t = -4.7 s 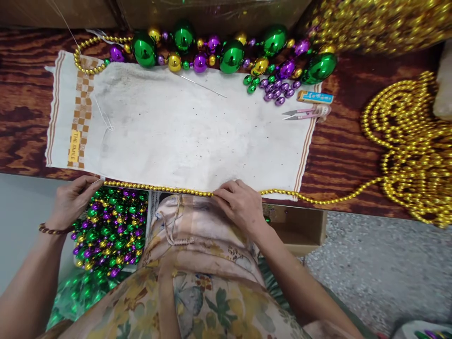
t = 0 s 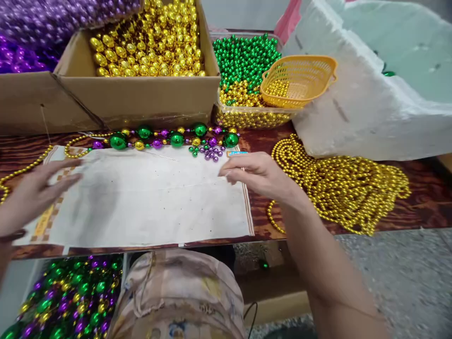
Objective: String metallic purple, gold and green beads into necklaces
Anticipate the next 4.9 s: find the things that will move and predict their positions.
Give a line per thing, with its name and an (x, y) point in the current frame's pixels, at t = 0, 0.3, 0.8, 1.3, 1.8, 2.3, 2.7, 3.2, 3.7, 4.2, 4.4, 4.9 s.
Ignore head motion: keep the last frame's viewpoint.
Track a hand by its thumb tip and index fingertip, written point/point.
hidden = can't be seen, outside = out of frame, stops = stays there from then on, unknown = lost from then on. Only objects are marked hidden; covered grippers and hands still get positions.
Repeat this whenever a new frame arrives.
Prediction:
pink thread snips: (237, 164) (237, 164) (238, 166) (275, 145) (269, 178) (266, 173) (219, 192) (191, 187) (211, 188) (235, 177) (229, 179) (228, 179)
thin white thread: (205, 181) (195, 174) (194, 186) (221, 196) (215, 187) (210, 182) (195, 178) (185, 181) (182, 169) (237, 204) (263, 220) (263, 266)
right hand: (222, 170)/(220, 177) (202, 171)/(198, 179) (241, 165)/(238, 163) (277, 149)/(271, 147) (275, 182)/(274, 179) (268, 175)/(267, 176) (221, 197)/(218, 193) (194, 192)/(194, 194) (213, 191)/(211, 193) (239, 179)/(235, 174) (234, 180)/(230, 178) (233, 180)/(229, 177)

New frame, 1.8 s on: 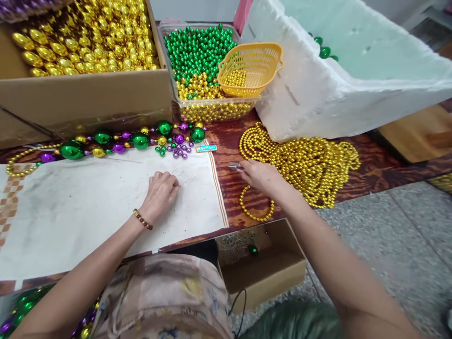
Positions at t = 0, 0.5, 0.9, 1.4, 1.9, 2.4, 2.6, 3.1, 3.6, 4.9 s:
pink thread snips: (237, 168) (234, 164) (186, 190) (157, 189) (178, 187) (205, 172) (199, 175) (199, 175) (199, 170) (213, 170)
thin white thread: (184, 186) (175, 181) (159, 180) (149, 185) (141, 173) (202, 199) (230, 211) (237, 254) (229, 246) (162, 190)
left hand: (177, 186)/(177, 189) (167, 180)/(164, 184) (153, 177)/(149, 181) (151, 176)/(147, 180) (138, 172)/(137, 176) (247, 226)/(242, 230) (254, 236)/(253, 236) (317, 318)/outside (296, 308)/(286, 318) (157, 189)/(150, 187)
right hand: (241, 171)/(241, 169) (234, 166)/(235, 166) (189, 194)/(187, 191) (161, 194)/(163, 196) (179, 190)/(180, 192) (207, 174)/(205, 169) (203, 175)/(200, 173) (202, 175)/(200, 173) (206, 170)/(203, 171) (182, 195)/(180, 196)

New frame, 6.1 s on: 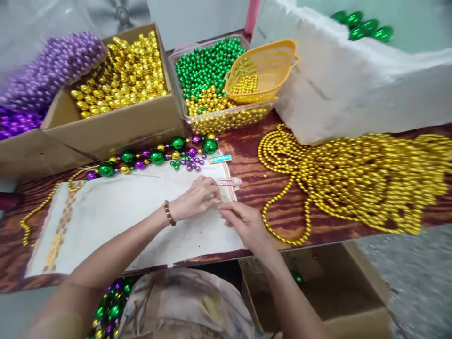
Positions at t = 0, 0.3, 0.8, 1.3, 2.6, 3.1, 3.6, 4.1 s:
thin white thread: (219, 204) (221, 213) (194, 205) (184, 210) (170, 212) stops
long beading needle: (148, 175) (151, 172) (156, 168) (176, 204) (170, 212) (168, 214) stops
left hand: (219, 199)/(216, 200) (157, 174)/(161, 175) (156, 173)/(152, 178) (175, 207)/(182, 201) (167, 217)/(173, 211) stops
right hand: (225, 210)/(222, 213) (228, 212)/(227, 217) (198, 203)/(199, 207) (187, 208)/(187, 209) (172, 212)/(170, 217) stops

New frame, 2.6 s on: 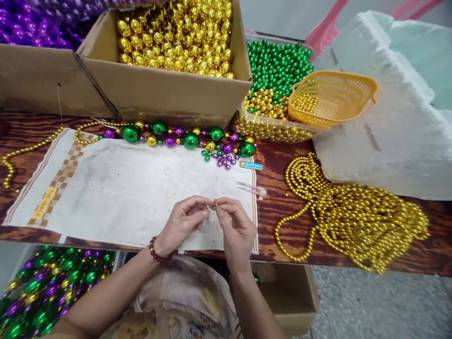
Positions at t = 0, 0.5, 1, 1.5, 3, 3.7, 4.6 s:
thin white thread: (214, 206) (211, 207) (211, 208) (211, 207) (226, 231) (218, 216) (182, 200)
long beading needle: (210, 205) (207, 208) (207, 209) (207, 208) hidden (238, 197) (194, 177)
small green bead: hidden hidden hidden hidden hidden (211, 158) (172, 147)
left hand: (211, 211)/(213, 205) (209, 212)/(212, 206) (208, 211)/(213, 205) (207, 211)/(214, 207) (213, 230)/(215, 229) (209, 160)/(211, 160) (171, 147)/(177, 142)

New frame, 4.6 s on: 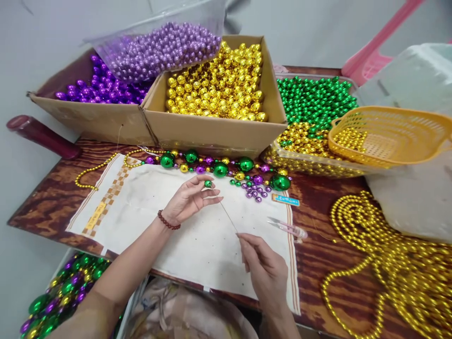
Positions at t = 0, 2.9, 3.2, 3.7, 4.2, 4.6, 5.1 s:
long beading needle: (229, 218) hidden (217, 202) (220, 213) (216, 209) (220, 212) (223, 212)
small green bead: (208, 184) hidden (222, 220) (227, 233) (223, 232) (223, 228) (226, 225)
large purple bead: hidden (152, 122) (204, 177) (212, 180) (211, 174) (218, 182) (222, 187)
left hand: (207, 184)/(212, 178) (152, 123)/(154, 111) (205, 186)/(207, 167) (213, 186)/(213, 171) (209, 173)/(210, 166) (218, 182)/(217, 172) (225, 190)/(220, 178)

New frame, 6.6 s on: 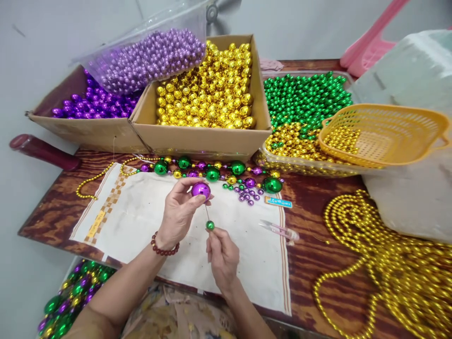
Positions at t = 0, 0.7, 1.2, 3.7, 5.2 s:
long beading needle: (208, 213) (209, 215) (206, 210) (215, 205) (218, 213)
small green bead: (210, 225) (211, 224) (210, 228) (220, 220) (223, 229)
left hand: (206, 194)/(201, 181) (208, 201)/(202, 183) (198, 185)/(196, 173) (110, 89)/(95, 92) (210, 204)/(204, 187)
right hand: (213, 233)/(205, 232) (212, 230)/(206, 232) (213, 236)/(206, 235) (221, 226)/(217, 231) (225, 238)/(220, 238)

